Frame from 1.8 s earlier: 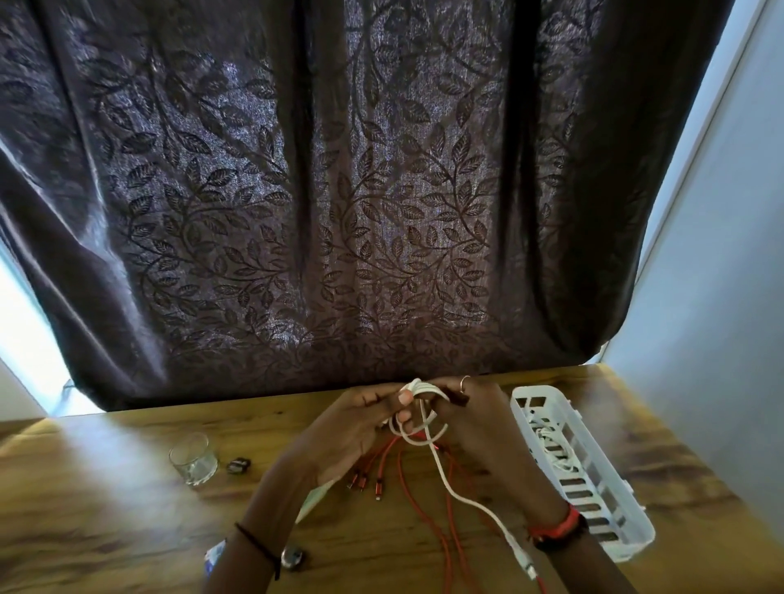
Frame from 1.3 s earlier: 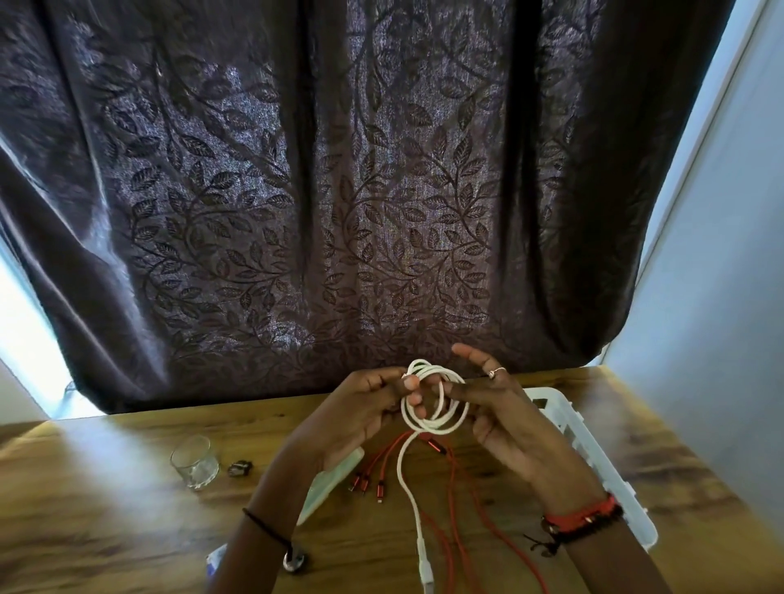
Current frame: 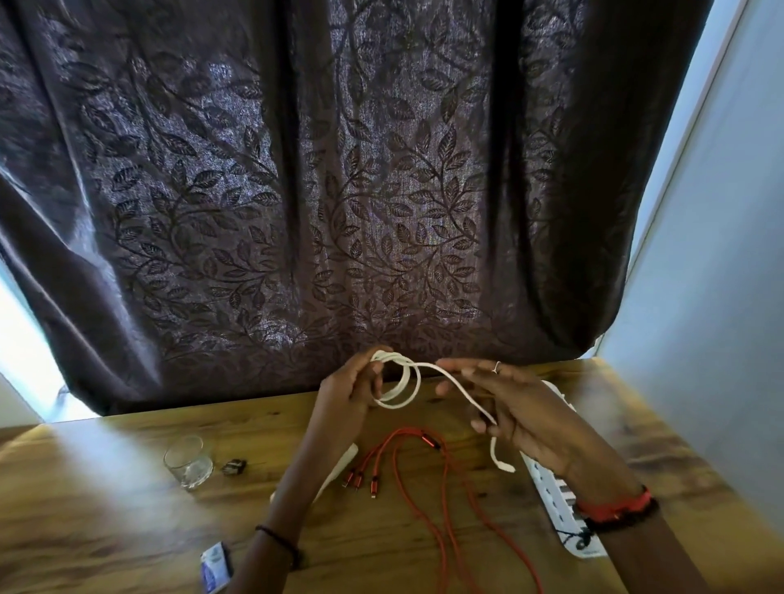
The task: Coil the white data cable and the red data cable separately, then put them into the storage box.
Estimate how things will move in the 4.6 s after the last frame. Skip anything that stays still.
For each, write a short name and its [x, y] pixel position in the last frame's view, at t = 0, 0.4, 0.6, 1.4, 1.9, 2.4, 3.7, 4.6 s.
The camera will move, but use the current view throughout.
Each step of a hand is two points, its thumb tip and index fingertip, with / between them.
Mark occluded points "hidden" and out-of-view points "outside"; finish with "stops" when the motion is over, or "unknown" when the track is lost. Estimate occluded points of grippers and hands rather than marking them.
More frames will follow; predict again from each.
white data cable: [401, 376] [411, 386] [416, 387] [415, 401] [412, 403] [417, 409] [416, 419] [404, 437]
left hand: [377, 361]/[395, 350] [386, 380]/[400, 366] [395, 380]/[406, 364] [396, 396]/[401, 383] [403, 402]/[395, 380] [400, 406]/[394, 400] [409, 434]/[421, 439] [395, 440]/[389, 431]
right hand: [460, 374]/[437, 366] [456, 382]/[456, 374] [431, 387]/[435, 404] [424, 394]/[421, 407] [422, 405]/[406, 401] [440, 408]/[434, 402] [430, 405]/[429, 402] [406, 449]/[407, 445]

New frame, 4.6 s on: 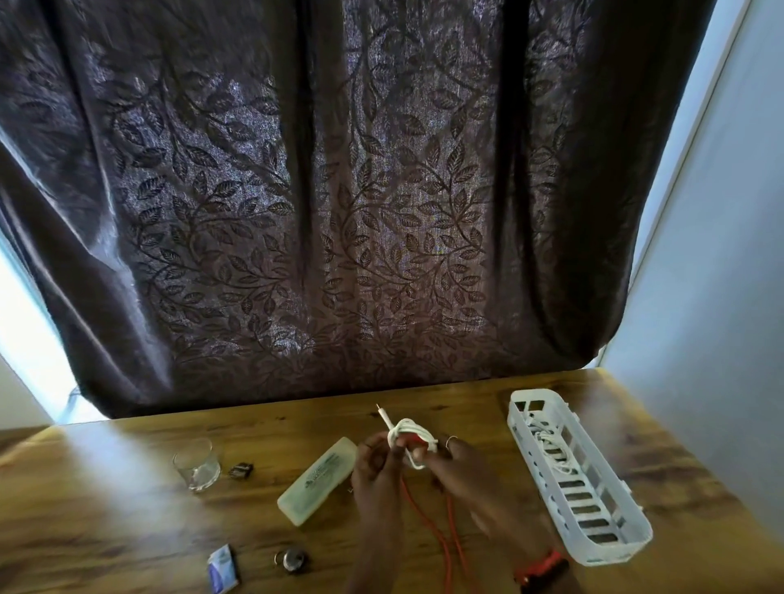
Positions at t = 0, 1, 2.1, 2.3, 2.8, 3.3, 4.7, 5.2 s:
white data cable: [412, 441] [417, 428] [436, 508] [448, 514] [433, 484] [437, 458] [453, 440] [452, 444]
left hand: [403, 444]/[396, 435] [413, 448]/[389, 421] [433, 481]/[443, 451] [449, 501]/[458, 449] [442, 461]/[448, 451] [438, 447]/[449, 425] [444, 442]/[452, 438] [445, 447]/[449, 429]
right hand: [413, 452]/[415, 449] [441, 421]/[433, 430] [428, 472]/[425, 471] [437, 485]/[435, 481] [455, 460]/[443, 457] [460, 419]/[454, 416] [460, 435]/[465, 419] [455, 450]/[459, 427]

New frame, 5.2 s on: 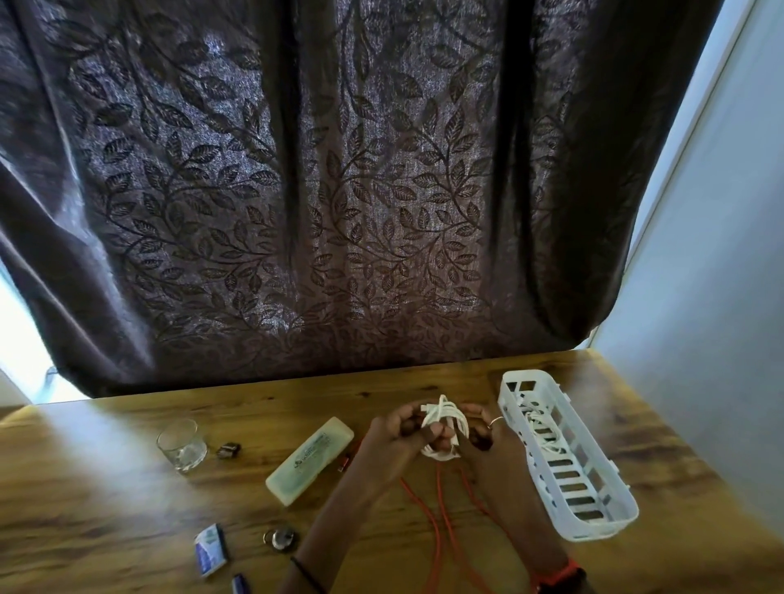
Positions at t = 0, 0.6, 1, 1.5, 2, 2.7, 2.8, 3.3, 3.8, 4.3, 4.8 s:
white data cable: [443, 426] [441, 422] [444, 428] [434, 422] [470, 429] [574, 438] [565, 442] [557, 448] stops
left hand: [436, 429]/[441, 411] [430, 420]/[434, 390] [433, 424]/[434, 399] [419, 410]/[427, 387] [455, 419]/[458, 399] [550, 443]/[531, 426] [549, 454]/[531, 433] [544, 452]/[526, 428] [544, 451]/[526, 429] [486, 450]/[481, 444] [435, 493]/[438, 498]
right hand: [446, 432]/[451, 409] [451, 422]/[451, 402] [456, 421]/[454, 412] [469, 412]/[464, 418] [493, 421]/[492, 417] [582, 425]/[569, 419] [574, 424]/[559, 417] [552, 439]/[537, 434] [554, 440]/[532, 433] [540, 389]/[529, 386] [470, 482]/[474, 474]

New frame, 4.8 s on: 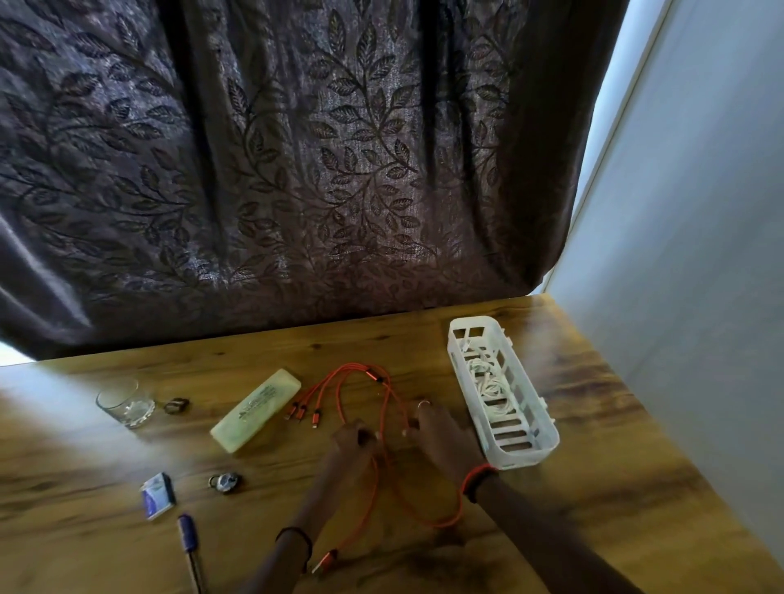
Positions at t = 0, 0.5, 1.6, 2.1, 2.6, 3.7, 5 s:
red multi-head data cable: [382, 424] [382, 418] [352, 360] [351, 350] [344, 290] [321, 286] [343, 324]
left hand: [376, 434]/[378, 439] [365, 401]/[382, 361] [348, 289]/[352, 324] [334, 288]/[323, 329] [318, 298]/[333, 330] [342, 282]/[346, 244] [336, 310]/[364, 335]
right hand: [408, 424]/[415, 416] [395, 408]/[393, 403] [371, 310]/[360, 288] [351, 300]/[331, 273] [394, 247]/[396, 231] [345, 355]/[337, 335] [369, 288]/[365, 279]

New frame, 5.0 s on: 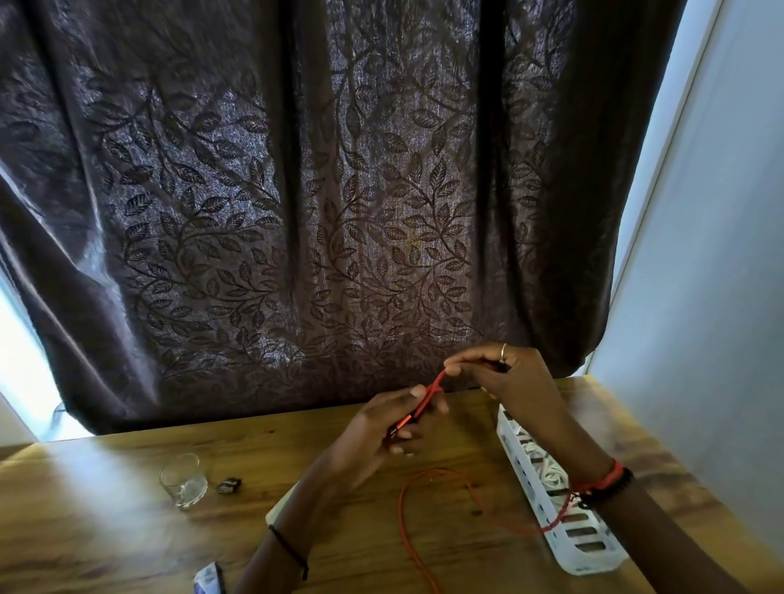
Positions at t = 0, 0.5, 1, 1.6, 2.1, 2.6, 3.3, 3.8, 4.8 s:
red multi-head data cable: [424, 402] [404, 393] [385, 370] [383, 338] [399, 341] [377, 327] [379, 321] [401, 348] [371, 318]
left hand: [424, 388]/[448, 413] [383, 371]/[389, 364] [388, 361]/[407, 351] [399, 350]/[398, 338] [393, 331]/[425, 349] [367, 307]/[388, 293] [395, 320]/[399, 320] [402, 347]/[413, 339] [352, 296]/[390, 285]
right hand: [450, 368]/[446, 360] [426, 394]/[423, 397] [409, 448]/[396, 431] [436, 390]/[429, 375] [432, 321]/[414, 305] [407, 340]/[411, 363] [392, 386]/[397, 401] [429, 331]/[426, 341] [402, 332]/[392, 333]

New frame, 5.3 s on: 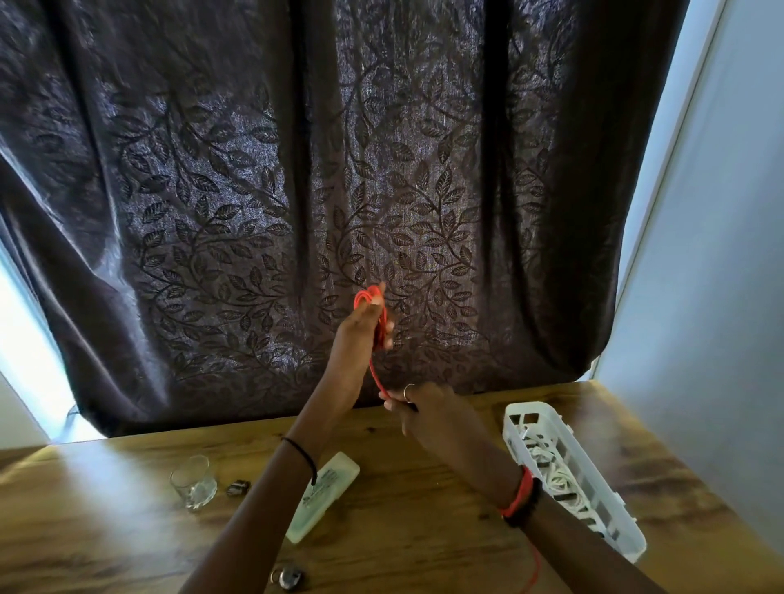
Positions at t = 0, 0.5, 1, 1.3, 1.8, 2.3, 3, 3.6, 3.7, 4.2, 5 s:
red multi-head data cable: [375, 315] [390, 333] [433, 368] [431, 373] [435, 393] [430, 396] [438, 386] [432, 391] [433, 392] [421, 401] [395, 379]
left hand: [380, 298]/[391, 283] [412, 338]/[408, 349] [442, 354]/[466, 361] [436, 361]/[461, 376] [440, 380]/[469, 394] [429, 371]/[455, 386] [426, 353]/[460, 350] [426, 358]/[455, 358] [426, 360]/[455, 361] [413, 376]/[431, 361] [380, 355]/[398, 341]
right hand: [386, 393]/[382, 389] [452, 352]/[437, 351] [458, 334]/[452, 329] [450, 364]/[435, 348] [439, 396]/[427, 396] [447, 387]/[436, 397] [457, 385]/[444, 364] [449, 383]/[450, 368] [461, 372]/[455, 375] [464, 378]/[446, 382] [428, 399]/[425, 384]

